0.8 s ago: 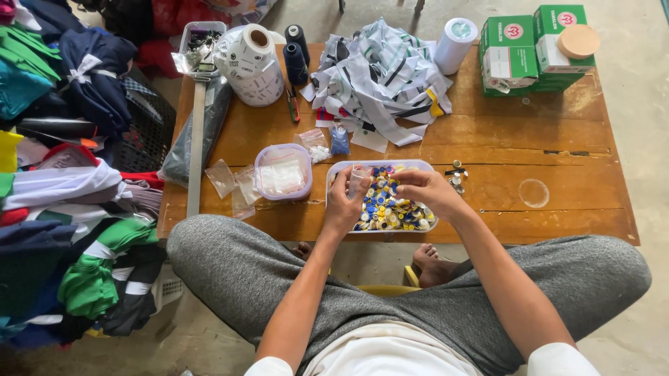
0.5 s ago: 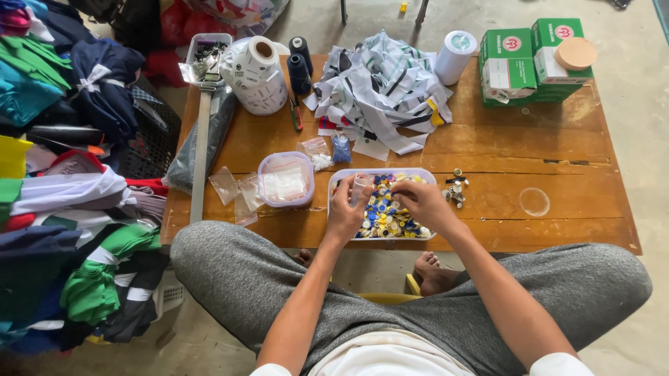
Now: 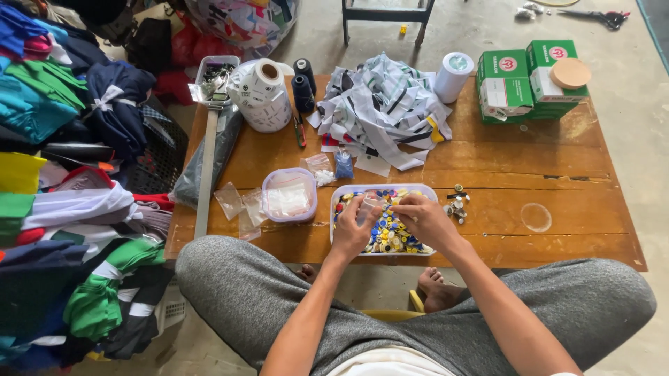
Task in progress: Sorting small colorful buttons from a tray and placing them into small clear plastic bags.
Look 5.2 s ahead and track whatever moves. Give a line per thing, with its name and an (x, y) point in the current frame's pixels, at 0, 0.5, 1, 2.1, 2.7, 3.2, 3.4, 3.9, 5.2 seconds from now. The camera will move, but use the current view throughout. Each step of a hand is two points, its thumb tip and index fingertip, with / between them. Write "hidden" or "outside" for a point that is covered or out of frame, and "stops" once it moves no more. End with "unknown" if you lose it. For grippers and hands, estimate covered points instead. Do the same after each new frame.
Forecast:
small clear plastic zip bag: (369, 209) (376, 216) (385, 221) (363, 205) (358, 203) (364, 206) (367, 207) (378, 207) (383, 209)
left hand: (382, 208)/(374, 197) (390, 218)/(381, 207) (398, 230)/(389, 211) (371, 200)/(365, 194) (366, 197)/(361, 191) (373, 201)/(367, 192) (378, 202)/(371, 193) (390, 204)/(384, 195) (395, 211)/(391, 201)
right hand: (398, 215)/(391, 210) (399, 208)/(394, 204) (392, 210)/(387, 208) (388, 216)/(383, 208) (399, 197)/(389, 187) (389, 217)/(386, 214) (394, 220)/(389, 217) (397, 192)/(396, 182) (395, 190)/(390, 183)

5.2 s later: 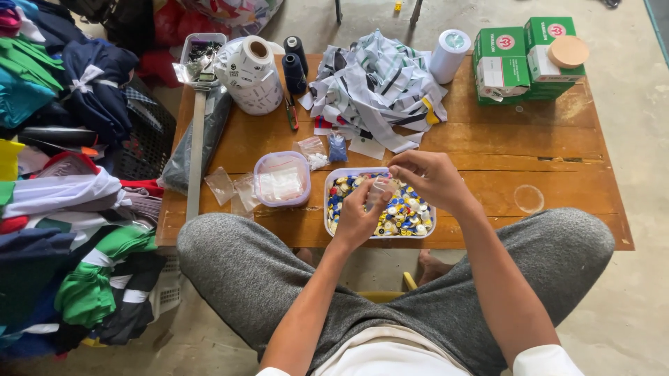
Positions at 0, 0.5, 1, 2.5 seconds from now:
small clear plastic zip bag: (380, 191) (360, 187) stops
left hand: (393, 192)/(388, 183) (371, 183)/(365, 171) (365, 182)/(359, 171) (369, 185)/(365, 180)
right hand: (393, 171)/(388, 165) (356, 227)/(353, 220) (371, 202)/(364, 197) (400, 174)/(387, 176)

